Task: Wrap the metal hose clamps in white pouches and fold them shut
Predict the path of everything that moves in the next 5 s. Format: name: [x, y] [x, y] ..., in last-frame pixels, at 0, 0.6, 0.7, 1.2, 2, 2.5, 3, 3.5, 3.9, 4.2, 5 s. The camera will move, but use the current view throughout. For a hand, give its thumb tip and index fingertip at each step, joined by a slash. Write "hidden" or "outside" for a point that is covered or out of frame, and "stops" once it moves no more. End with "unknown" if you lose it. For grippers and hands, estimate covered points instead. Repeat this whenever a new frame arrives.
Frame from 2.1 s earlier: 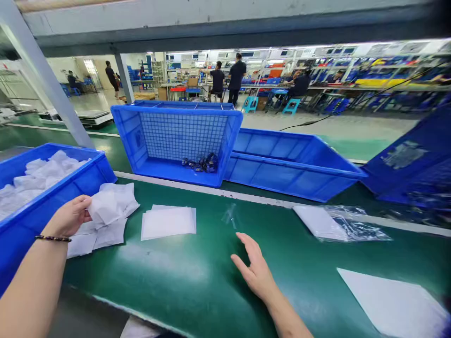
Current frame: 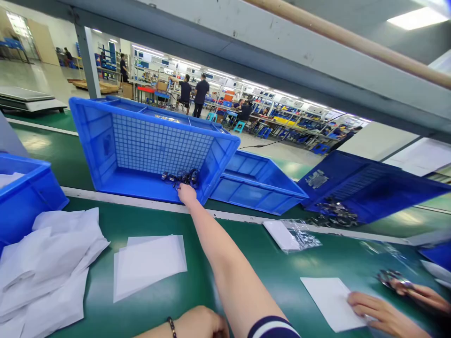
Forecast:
metal hose clamp: hidden [216, 289] [220, 294] [224, 299] [218, 290] [210, 275] [211, 277] [211, 292] [219, 285] [216, 285] [216, 294]
metal hose clamp: hidden [221, 285] [225, 290] [232, 301] [223, 297] [231, 278] [231, 293] [229, 275] [230, 275] [220, 291] [220, 299]
left hand: outside [219, 286]/[218, 284] [226, 298]/[224, 294] [230, 305]/[231, 302] [228, 306]/[221, 278] [221, 288]/[212, 264] [219, 288]/[213, 262] [216, 286]/[214, 285] [224, 274]/[216, 278] [217, 276]/[213, 265] [212, 291]/[222, 284]
right hand: [177, 189]/[179, 190] [231, 297]/[223, 277] [233, 288]/[225, 278] [235, 294]/[231, 295] [222, 321]/[226, 313] [237, 276]/[230, 276] [227, 292]/[229, 286] [233, 285]/[235, 291] [236, 287]/[234, 288] [229, 297]/[223, 298] [231, 302]/[225, 303]

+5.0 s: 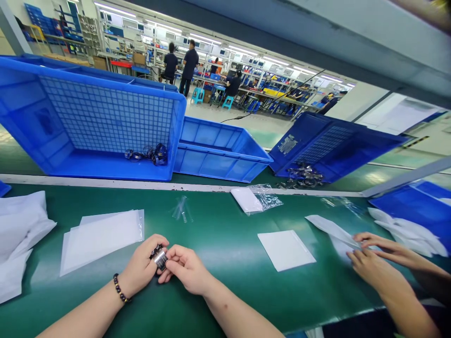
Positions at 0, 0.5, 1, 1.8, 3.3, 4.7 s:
metal hose clamp: [159, 257] [160, 256] [162, 251] [175, 232] [169, 257] [166, 269]
metal hose clamp: [161, 261] [162, 260] [165, 255] [176, 237] [170, 260] [167, 272]
white pouch with adhesive flap: [102, 240] [102, 240] [102, 240] [106, 236] [143, 267] [129, 298]
left hand: [157, 256]/[168, 248] [159, 253]/[167, 252] [155, 252]/[164, 238] [121, 229]/[119, 236] [156, 261]/[155, 268] [160, 250]/[156, 257]
right hand: [165, 262]/[167, 264] [163, 267]/[163, 268] [166, 261]/[166, 266] [175, 242]/[175, 245] [181, 268]/[178, 271] [173, 276]/[165, 271]

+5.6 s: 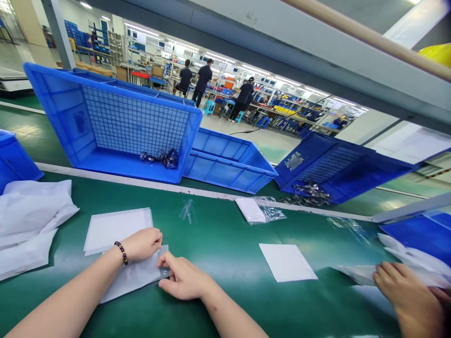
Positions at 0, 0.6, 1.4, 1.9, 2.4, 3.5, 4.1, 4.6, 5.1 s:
white pouch with adhesive flap: [136, 274] [164, 254] [168, 257] [167, 261] [167, 261] [165, 265] [165, 269] [167, 263] [169, 260]
clear adhesive backing strip: hidden hidden [177, 224] [174, 226] [173, 227] [164, 224] [165, 229] [189, 210] [192, 196]
left hand: [160, 244]/[158, 251] [162, 231]/[155, 242] [169, 240]/[170, 240] [170, 241]/[171, 244] [165, 273]/[172, 250] [163, 234]/[166, 231] [161, 237]/[166, 235] stops
right hand: [164, 287]/[158, 269] [178, 277]/[181, 233] [176, 242]/[173, 247] [177, 242]/[172, 243] [175, 244]/[170, 245] [170, 232]/[164, 231] [171, 223]/[168, 227] [194, 207]/[193, 211] [196, 201]/[193, 203]

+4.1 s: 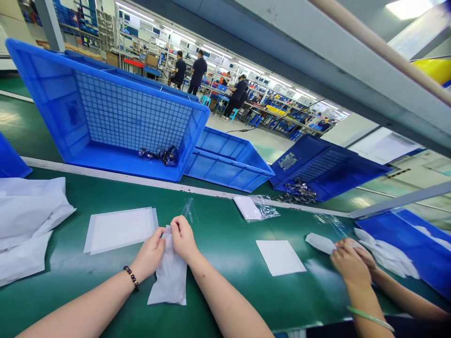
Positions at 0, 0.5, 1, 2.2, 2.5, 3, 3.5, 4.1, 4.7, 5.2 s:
white pouch with adhesive flap: [170, 269] [172, 263] stops
clear adhesive backing strip: [168, 229] [191, 208] [192, 194] [188, 193] [188, 193] [188, 194] [188, 200] [187, 204] [187, 208] [187, 209]
right hand: [175, 222]/[172, 227] [196, 206]/[194, 210] [196, 199]/[194, 201] [195, 199]/[192, 200] [194, 200]/[192, 201] [194, 200]/[192, 200] [193, 201]/[189, 201] [193, 200]/[190, 201] [192, 205]/[189, 203] [189, 219]/[189, 201]

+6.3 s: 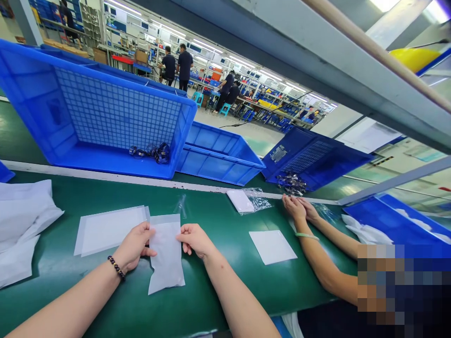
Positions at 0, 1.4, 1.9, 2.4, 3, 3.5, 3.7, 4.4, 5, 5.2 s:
white pouch with adhesive flap: [166, 253] [173, 262] [171, 260] stops
left hand: [159, 229]/[153, 234] [151, 256]/[158, 261] [151, 255]/[156, 260] [152, 253]/[157, 259] [149, 273]/[159, 283] [147, 266]/[153, 276] [147, 266]/[153, 275] [156, 263]/[157, 269] [162, 266]/[157, 267] [162, 267]/[157, 267]
right hand: [175, 237]/[179, 238] [194, 259]/[189, 262] [193, 258]/[188, 263] [192, 257]/[186, 262] [192, 257]/[185, 261] [192, 264]/[190, 257] [188, 266]/[189, 256] [188, 264]/[189, 253] [178, 268]/[182, 247] [178, 268]/[179, 245]

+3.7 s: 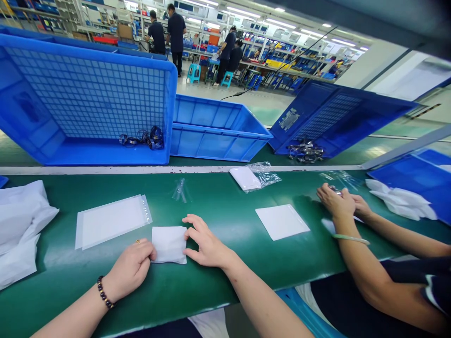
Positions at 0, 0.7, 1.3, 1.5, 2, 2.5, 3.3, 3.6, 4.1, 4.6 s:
white pouch with adhesive flap: [169, 244] [169, 244] [169, 244] [170, 244] [170, 244] [171, 244] [170, 244] [170, 244] [170, 244] [154, 260]
left hand: [144, 256]/[151, 264] [153, 252]/[155, 257] [161, 254]/[156, 255] [161, 254]/[156, 255] [162, 254]/[156, 254] [148, 248]/[152, 247] [153, 248]/[155, 241] [153, 248]/[157, 237] [153, 244]/[156, 235] [132, 267]/[142, 246]
right hand: [187, 251]/[187, 242] [187, 249]/[187, 239] [177, 254]/[179, 233] [177, 254]/[176, 232] [176, 257]/[174, 230] [189, 251]/[181, 226] [187, 248]/[180, 225] [185, 249]/[179, 226] [191, 241]/[183, 220] [192, 238]/[188, 221]

